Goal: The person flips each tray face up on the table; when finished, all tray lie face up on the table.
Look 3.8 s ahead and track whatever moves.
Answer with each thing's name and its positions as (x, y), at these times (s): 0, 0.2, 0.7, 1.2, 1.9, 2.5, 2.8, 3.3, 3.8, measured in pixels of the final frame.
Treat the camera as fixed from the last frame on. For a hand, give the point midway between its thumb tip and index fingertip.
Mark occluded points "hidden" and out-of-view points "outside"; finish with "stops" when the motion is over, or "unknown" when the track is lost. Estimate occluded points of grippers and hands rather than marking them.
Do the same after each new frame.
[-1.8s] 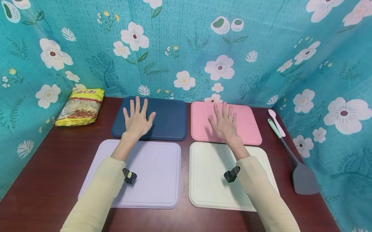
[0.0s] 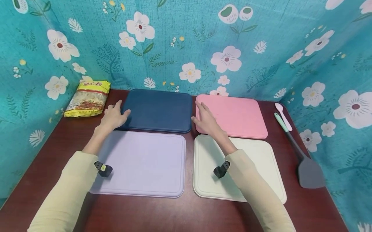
dark blue tray: (156, 110) (156, 110) (156, 110) (156, 110) (155, 110) (151, 105) (149, 100) (150, 93) (153, 87)
left hand: (127, 105) (124, 109) (124, 116) (124, 116) (119, 111) (114, 101) (115, 88) (120, 71) unknown
right hand: (197, 109) (195, 111) (191, 118) (192, 117) (192, 117) (191, 118) (189, 116) (185, 117) (180, 119)

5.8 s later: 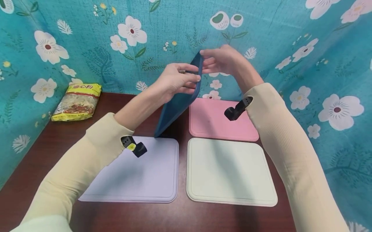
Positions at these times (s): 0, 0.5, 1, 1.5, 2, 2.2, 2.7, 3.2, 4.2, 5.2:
dark blue tray: (179, 103) (186, 105) (185, 104) (178, 104) (164, 108) (159, 109) (149, 111) (147, 111) stops
left hand: (202, 73) (201, 80) (150, 97) (142, 106) (129, 108) (123, 108) (114, 107) (114, 108) stops
right hand: (205, 55) (215, 65) (223, 76) (221, 84) (209, 97) (202, 104) (189, 111) (186, 109) (185, 111) (185, 114)

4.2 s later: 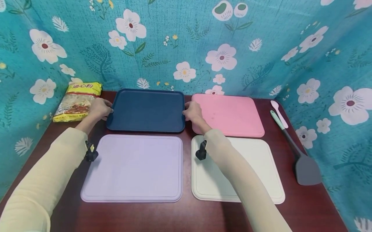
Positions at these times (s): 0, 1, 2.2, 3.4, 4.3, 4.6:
left hand: (114, 108) (114, 108) (150, 107) (200, 123) (203, 118) (202, 115)
right hand: (187, 108) (187, 110) (230, 113) (266, 122) stops

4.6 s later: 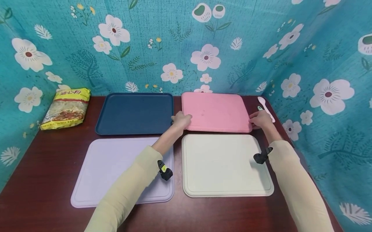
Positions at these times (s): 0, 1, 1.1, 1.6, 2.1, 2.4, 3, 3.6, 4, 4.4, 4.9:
pink tray: (216, 112) (211, 106) (209, 105) (207, 102) (205, 97) (200, 93) (192, 86) (195, 85) (200, 87) (207, 88) (213, 88)
left hand: (190, 114) (185, 104) (184, 102) (184, 95) (185, 83) (184, 75) (185, 60) (198, 56) (210, 56) (225, 58) (217, 65)
right hand: (254, 119) (247, 119) (245, 119) (240, 119) (233, 120) (225, 120) (208, 120) (213, 101) (219, 60) (219, 40) (227, 45)

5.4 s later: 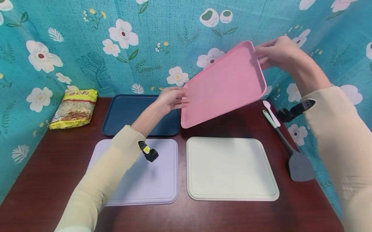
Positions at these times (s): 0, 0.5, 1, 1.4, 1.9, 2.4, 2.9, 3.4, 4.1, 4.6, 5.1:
pink tray: (223, 86) (227, 90) (228, 97) (224, 103) (223, 113) stops
left hand: (189, 89) (184, 105) (185, 107) (186, 106) (190, 113) (191, 115) (190, 115) (189, 115) (188, 120) (182, 141) (196, 161)
right hand: (258, 50) (266, 61) (267, 82) (264, 100) (258, 114) (256, 114) (255, 113) (255, 115) (261, 121) (273, 154) (277, 175)

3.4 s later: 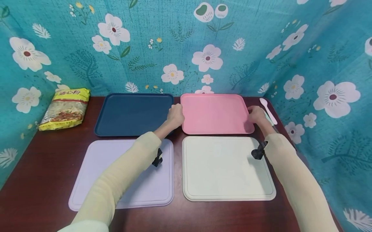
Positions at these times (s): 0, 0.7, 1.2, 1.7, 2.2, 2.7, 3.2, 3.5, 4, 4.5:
left hand: (185, 115) (183, 120) (177, 141) (191, 162) (193, 166) (191, 164) (186, 161) (188, 161) (192, 164) (194, 166)
right hand: (252, 113) (258, 120) (270, 154) (274, 175) (273, 173) (273, 172) (275, 175) (275, 175) (272, 175) (269, 175)

